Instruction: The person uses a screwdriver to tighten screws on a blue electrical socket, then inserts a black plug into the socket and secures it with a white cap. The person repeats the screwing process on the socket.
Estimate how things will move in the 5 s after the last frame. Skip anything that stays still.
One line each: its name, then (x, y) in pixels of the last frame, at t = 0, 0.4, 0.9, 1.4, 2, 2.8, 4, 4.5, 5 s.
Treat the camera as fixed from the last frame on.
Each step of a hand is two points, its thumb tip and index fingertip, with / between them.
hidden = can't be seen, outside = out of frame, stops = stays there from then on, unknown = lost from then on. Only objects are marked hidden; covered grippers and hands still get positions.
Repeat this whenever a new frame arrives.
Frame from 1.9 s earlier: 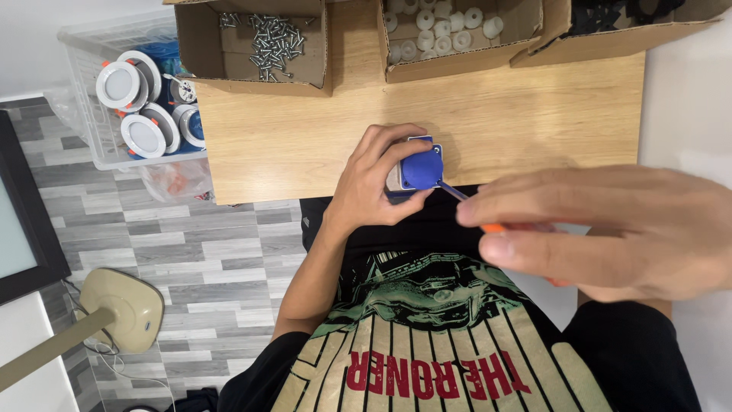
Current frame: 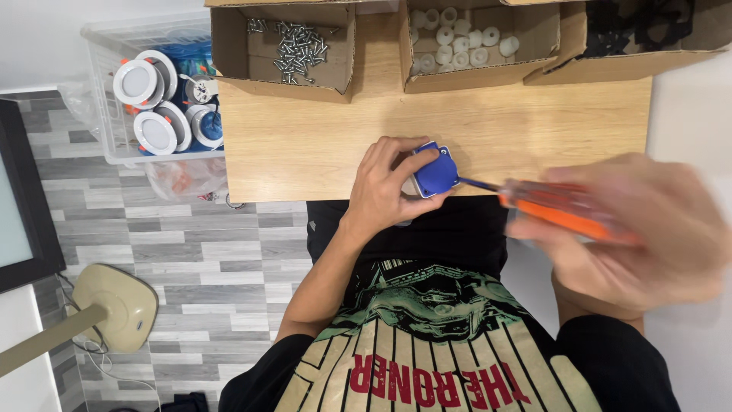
orange-handled screwdriver: (538, 201) (583, 220) (404, 233) (295, 203) (216, 28) (163, 142) (314, 199) stops
small silver screw: hidden hidden hidden hidden hidden (319, 63) (456, 189) stops
left hand: (453, 195)/(436, 159) (443, 214)/(416, 162) (415, 256)/(405, 210) (331, 216)/(300, 192) (263, 41)/(169, 18) (191, 143)/(33, 193) (298, 210)/(217, 197) (301, 210)/(219, 199) (304, 211)/(225, 199)
right hand: (536, 212)/(562, 205) (561, 280)/(595, 234) (405, 250)/(406, 204) (426, 212)/(442, 154) (414, 203)/(427, 147) (426, 203)/(442, 137) (455, 197)/(464, 193) (454, 198)/(462, 198) (457, 201)/(463, 200)

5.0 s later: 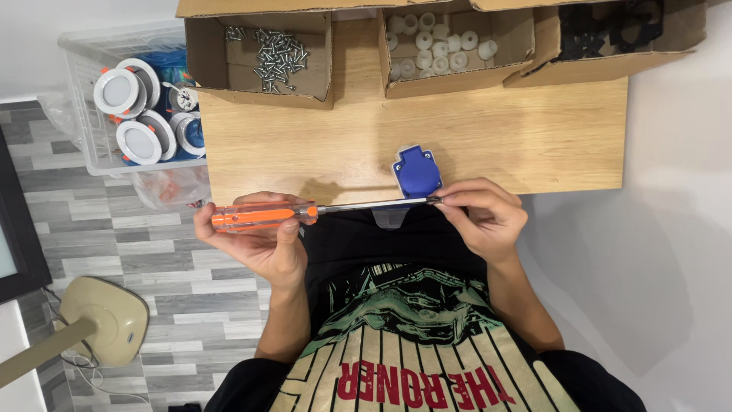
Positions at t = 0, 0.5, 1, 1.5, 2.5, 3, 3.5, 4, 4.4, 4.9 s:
orange-handled screwdriver: (302, 213) (306, 214) (257, 232) (253, 258) (385, 217) (404, 212) (409, 195) (411, 215) (416, 193) (391, 209)
small silver screw: (436, 199) (440, 204) (416, 202) (366, 208) hidden hidden hidden hidden hidden hidden
left hand: (288, 222)/(206, 213) (294, 224)/(211, 213) (249, 257)/(141, 246) (186, 277)/(273, 240) (416, 252)/(380, 211) (401, 205)/(428, 208) (456, 249)/(451, 214) (424, 246)/(439, 210) (418, 202)/(435, 210) (441, 256)/(434, 228)
right hand: (441, 208)/(447, 207) (445, 214)/(450, 208) (418, 218)/(421, 158) (402, 204)/(399, 155) (407, 198)/(404, 151) (409, 195)/(403, 150) (407, 199)/(404, 150) (417, 211)/(406, 147) (409, 197)/(403, 151) (405, 195)/(403, 149)

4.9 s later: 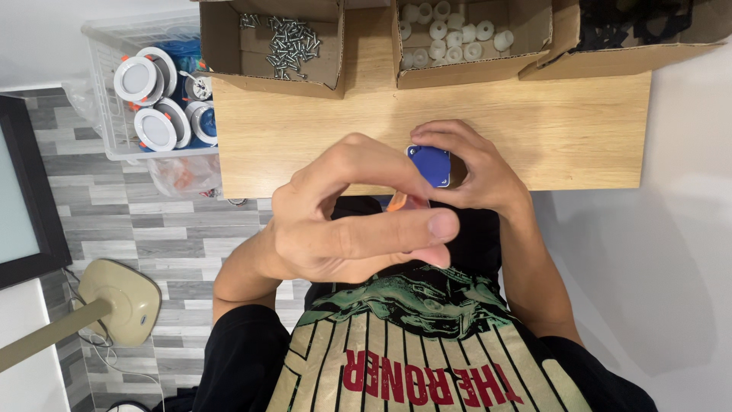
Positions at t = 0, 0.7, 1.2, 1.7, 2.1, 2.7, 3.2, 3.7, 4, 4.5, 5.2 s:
orange-handled screwdriver: (403, 204) (411, 212) (421, 209) (417, 212) (433, 207) (435, 208) (444, 233) (441, 214) (439, 223) (441, 216) (437, 206)
left hand: (451, 253)/(445, 224) (459, 263)/(451, 224) (423, 227)/(454, 236) (445, 234)/(451, 234) (425, 230)/(464, 237) (412, 203)/(478, 229) (470, 226)/(465, 202) (402, 218)/(496, 246) (483, 229)/(487, 244) (404, 216)/(493, 243) (455, 207)/(473, 184)
right hand: (417, 191)/(417, 145) (419, 194)/(417, 147) (421, 200)/(417, 147) (420, 190)/(417, 148) (424, 189)/(416, 148) (427, 188)/(414, 151) (427, 186)/(416, 150) (427, 195)/(414, 149) (421, 192)/(415, 151) (427, 192)/(415, 149) (417, 196)/(428, 163)

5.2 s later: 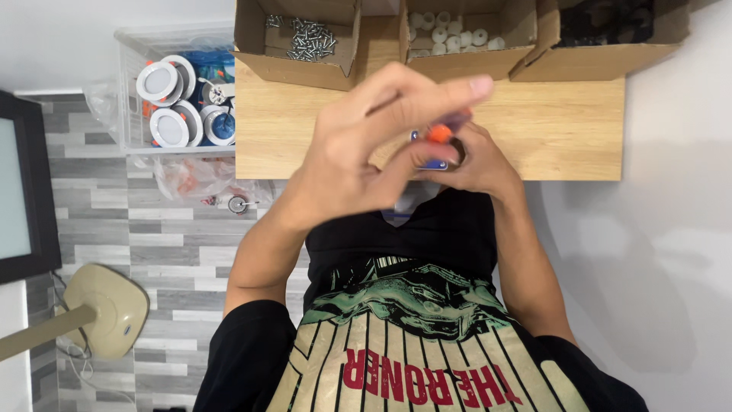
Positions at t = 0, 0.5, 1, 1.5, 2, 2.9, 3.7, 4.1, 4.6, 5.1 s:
orange-handled screwdriver: (443, 129) (442, 154) (449, 169) (467, 175) (446, 191) (448, 161) (449, 148) (459, 160) (452, 140) (466, 144)
left hand: (457, 140)/(473, 93) (474, 160)/(481, 96) (442, 154)/(500, 120) (505, 178)/(515, 130) (444, 187)/(483, 140) (451, 176)/(490, 124) (436, 147)/(482, 129) (480, 184)/(481, 132) (441, 136)/(484, 128) (492, 181)/(503, 107)
right hand: (418, 178)/(430, 148) (417, 180)/(422, 129) (413, 185)/(419, 136) (415, 185)/(419, 130) (416, 181)/(422, 123) (420, 169)/(420, 132) (412, 177)/(435, 164) (420, 177)/(440, 167) (454, 188)/(448, 166) (425, 161)/(468, 145)

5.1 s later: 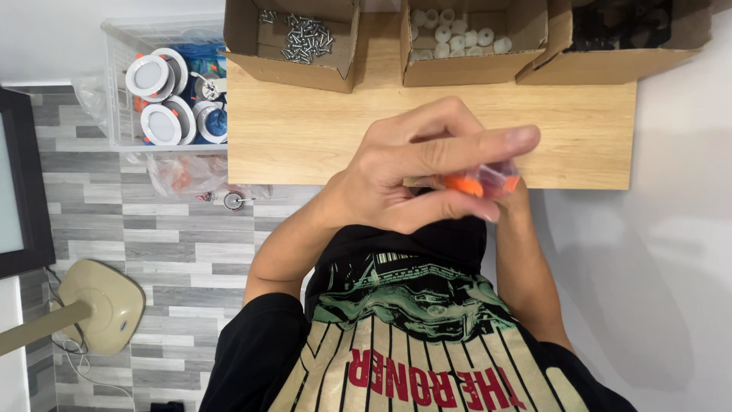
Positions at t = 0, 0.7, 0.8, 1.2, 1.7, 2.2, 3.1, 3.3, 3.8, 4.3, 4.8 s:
orange-handled screwdriver: (475, 181) (476, 163) (484, 174) (456, 160) (388, 144) (371, 112) (376, 123) stops
blue and white electrical socket: hidden (417, 170) (420, 171) (425, 167) (431, 162) (441, 155) (434, 146) (432, 148) stops
left hand: (501, 216)/(517, 143) (488, 136)/(543, 171) (496, 150)/(544, 190) (445, 135)/(494, 182) (420, 163)/(435, 129) (383, 124)/(394, 98) (404, 151)/(414, 111) (433, 184)/(421, 112) (426, 182)/(435, 144) (430, 187)/(431, 137) (430, 189)/(421, 116)
right hand: (428, 187)/(474, 169) (437, 182)/(427, 171) (433, 184)/(426, 165) (412, 191)/(424, 140) (417, 191)/(429, 130) (429, 195)/(449, 129) (435, 179)/(447, 129) (434, 181)/(444, 132) (445, 174)/(445, 124) (432, 190)/(443, 122) (430, 186)/(439, 134)

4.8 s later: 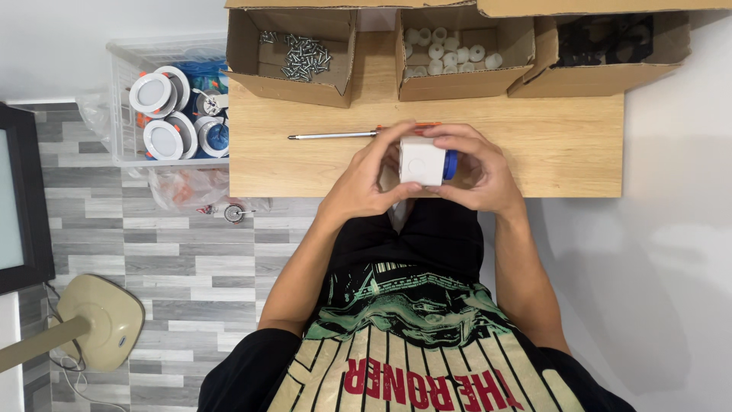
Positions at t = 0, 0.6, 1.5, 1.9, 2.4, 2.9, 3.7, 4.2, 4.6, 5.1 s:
blue and white electrical socket: (427, 161) (427, 158) (421, 158) (425, 159) (351, 165) (165, 138) hidden hidden hidden hidden
left hand: (426, 196)/(416, 126) (424, 193)/(415, 129) (425, 194)/(418, 139) (428, 201)/(422, 153) (367, 199)/(342, 150) (195, 138)/(162, 126) (249, 129)/(244, 118) (204, 13)/outside outside outside
right hand: (426, 194)/(434, 143) (426, 194)/(438, 136) (427, 195)/(443, 135) (430, 190)/(445, 134) (430, 188)/(443, 143) (434, 190)/(439, 148) (428, 184)/(432, 141) (430, 184)/(430, 153) (433, 181)/(429, 156) (427, 182)/(424, 160)

